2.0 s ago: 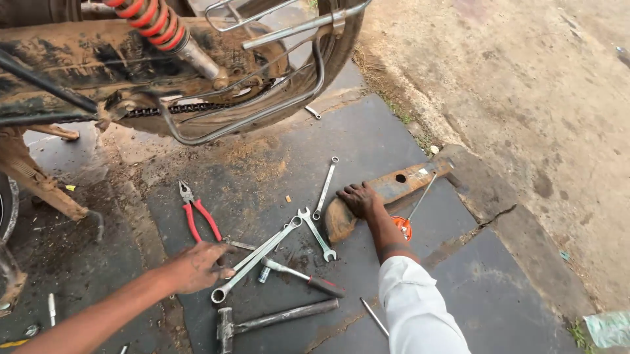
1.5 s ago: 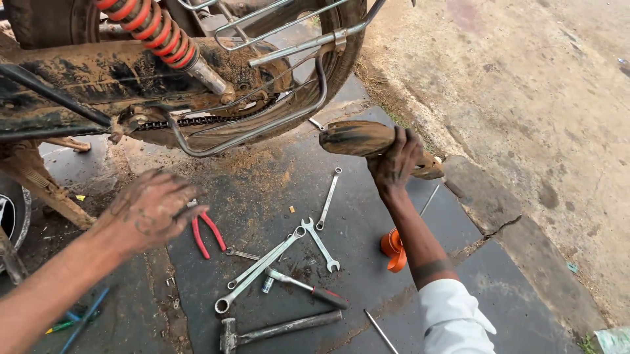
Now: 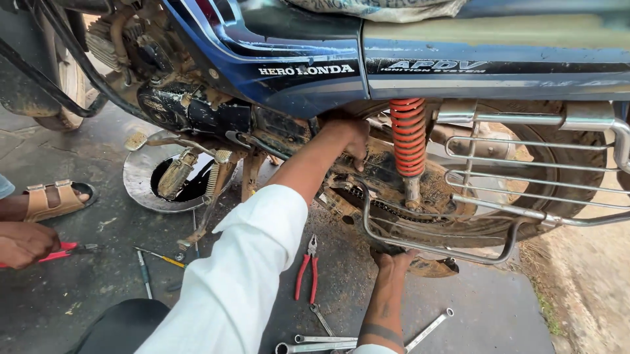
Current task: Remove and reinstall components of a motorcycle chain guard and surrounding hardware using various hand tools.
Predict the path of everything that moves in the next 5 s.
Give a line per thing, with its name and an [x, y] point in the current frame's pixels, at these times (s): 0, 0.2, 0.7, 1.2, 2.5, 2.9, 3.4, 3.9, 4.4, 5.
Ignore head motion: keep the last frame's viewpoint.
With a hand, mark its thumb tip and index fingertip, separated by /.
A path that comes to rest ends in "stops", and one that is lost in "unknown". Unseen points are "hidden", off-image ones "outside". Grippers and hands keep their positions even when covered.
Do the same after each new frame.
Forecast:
rusty lower chain guard half: [389, 246] [377, 231] [368, 214] [341, 213] [370, 205] [366, 203] [366, 209] [366, 204] [372, 203] [374, 203]
left hand: [360, 173]/[358, 141] [362, 172]/[356, 146] [360, 173]/[360, 157] [362, 164]/[363, 141] [371, 171]/[371, 156] [375, 169]/[373, 158] [374, 168]/[374, 118] [368, 168]/[373, 118] [361, 165]/[361, 137] [361, 163]/[356, 132]
right hand: [426, 246]/[400, 228] [419, 238]/[397, 217] [411, 228]/[395, 216] [367, 219]/[358, 215] [367, 201]/[361, 197] [362, 203]/[359, 194] [353, 204]/[353, 193] [351, 194]/[354, 193] [351, 191]/[351, 191] [398, 212]/[385, 200]

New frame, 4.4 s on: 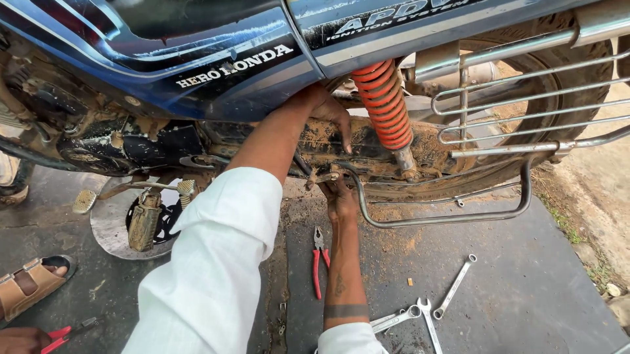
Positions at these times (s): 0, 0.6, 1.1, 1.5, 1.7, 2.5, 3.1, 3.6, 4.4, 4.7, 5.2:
left hand: [346, 151]/[334, 115] [344, 150]/[327, 112] [345, 154]/[329, 115] [341, 155]/[329, 121] [346, 156]/[323, 118] [344, 158]/[325, 122] [336, 156]/[318, 119] [339, 158]/[319, 122] [338, 155]/[320, 120] [339, 156]/[329, 126] [339, 157]/[329, 129]
right hand: [340, 174]/[341, 174] [398, 183]/[379, 172] [459, 186]/[454, 171] [456, 183]/[459, 173] [459, 186]/[450, 173] [474, 186]/[462, 169] [475, 178]/[459, 159] [410, 192]/[422, 176] [376, 192]/[396, 183] [379, 191]/[411, 184] [371, 187]/[391, 180]

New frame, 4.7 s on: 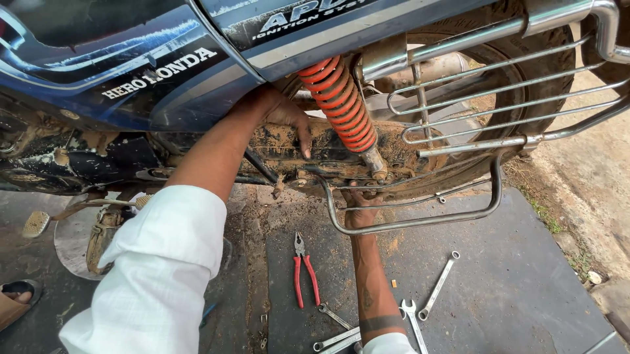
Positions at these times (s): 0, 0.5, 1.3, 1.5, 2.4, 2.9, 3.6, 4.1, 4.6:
left hand: [304, 156]/[296, 124] [303, 157]/[296, 127] [299, 156]/[288, 126] [296, 155]/[291, 129] [294, 161]/[295, 152] [295, 159]/[295, 140] [301, 152]/[288, 112] [304, 155]/[304, 124] [309, 156]/[304, 123]
right hand: [353, 189]/[386, 179] [345, 185]/[365, 176] [349, 185]/[364, 176] [348, 182]/[355, 176] [428, 183]/[412, 170] [428, 185]/[416, 162] [443, 167]/[423, 155] [404, 193]/[379, 181] [356, 184]/[334, 173]

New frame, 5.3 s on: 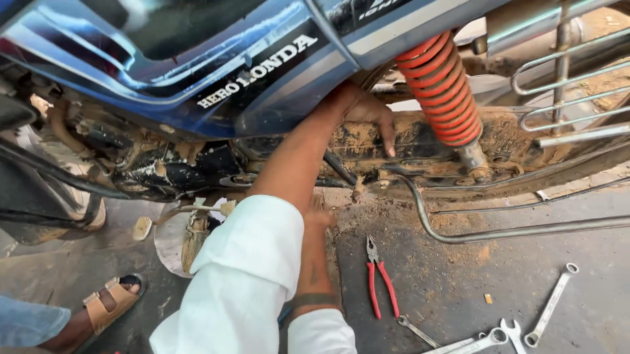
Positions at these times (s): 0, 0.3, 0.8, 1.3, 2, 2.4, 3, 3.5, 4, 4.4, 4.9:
rusty lower chain guard half: [418, 192] [424, 191] [427, 202] [414, 185] [420, 205] [445, 233] [445, 233] [445, 233] [453, 193] [464, 193] [473, 199]
left hand: [391, 156]/[379, 126] [393, 159]/[394, 148] [382, 167]/[375, 137] [371, 160]/[372, 147] [389, 156]/[392, 141] [405, 167]/[384, 117] unknown
right hand: [433, 208]/[407, 195] [465, 208]/[437, 194] [527, 203]/[495, 190] [506, 174]/[476, 164] [471, 175]/[447, 173] [523, 197]/[495, 194] [385, 273]/[386, 272] [353, 335]/[351, 328] [364, 323]/[361, 308] [470, 234]/[459, 226] [496, 184]/[506, 177]

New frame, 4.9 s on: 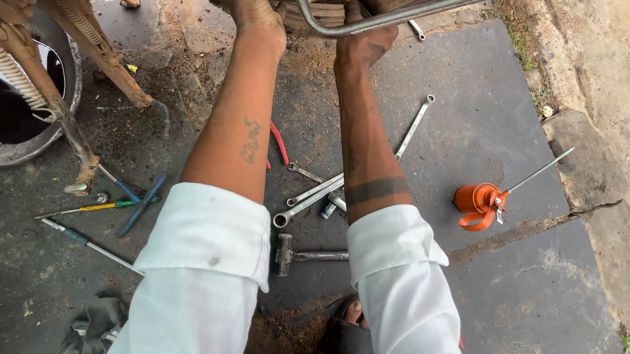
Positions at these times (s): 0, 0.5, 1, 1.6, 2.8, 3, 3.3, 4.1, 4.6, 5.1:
rusty lower chain guard half: [325, 10] [321, 8] outside outside outside outside [236, 10] [200, 0] [221, 12] [218, 2]
right hand: [352, 0]/outside [348, 8]/[351, 6] outside outside outside/[337, 4] [282, 21]/[276, 30] outside outside [206, 202]/[209, 208] [206, 199]/[206, 195]

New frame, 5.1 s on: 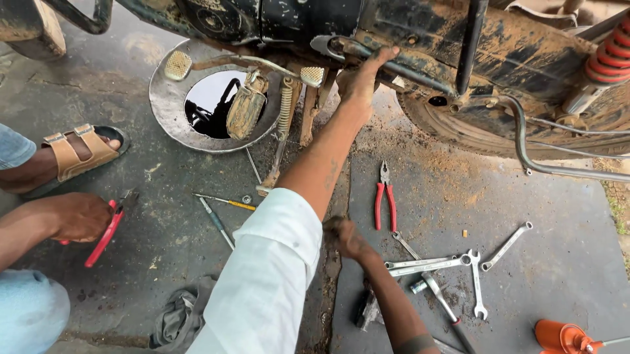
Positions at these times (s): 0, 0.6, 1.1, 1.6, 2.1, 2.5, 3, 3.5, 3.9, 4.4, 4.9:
right hand: [330, 233]/[329, 229] [387, 77]/[394, 79] [387, 76]/[390, 79] [389, 78]/[391, 80] [390, 76]/[387, 92] [384, 81]/[387, 78] [388, 76]/[392, 77] [388, 75]/[389, 76] [389, 73]/[386, 83] stops

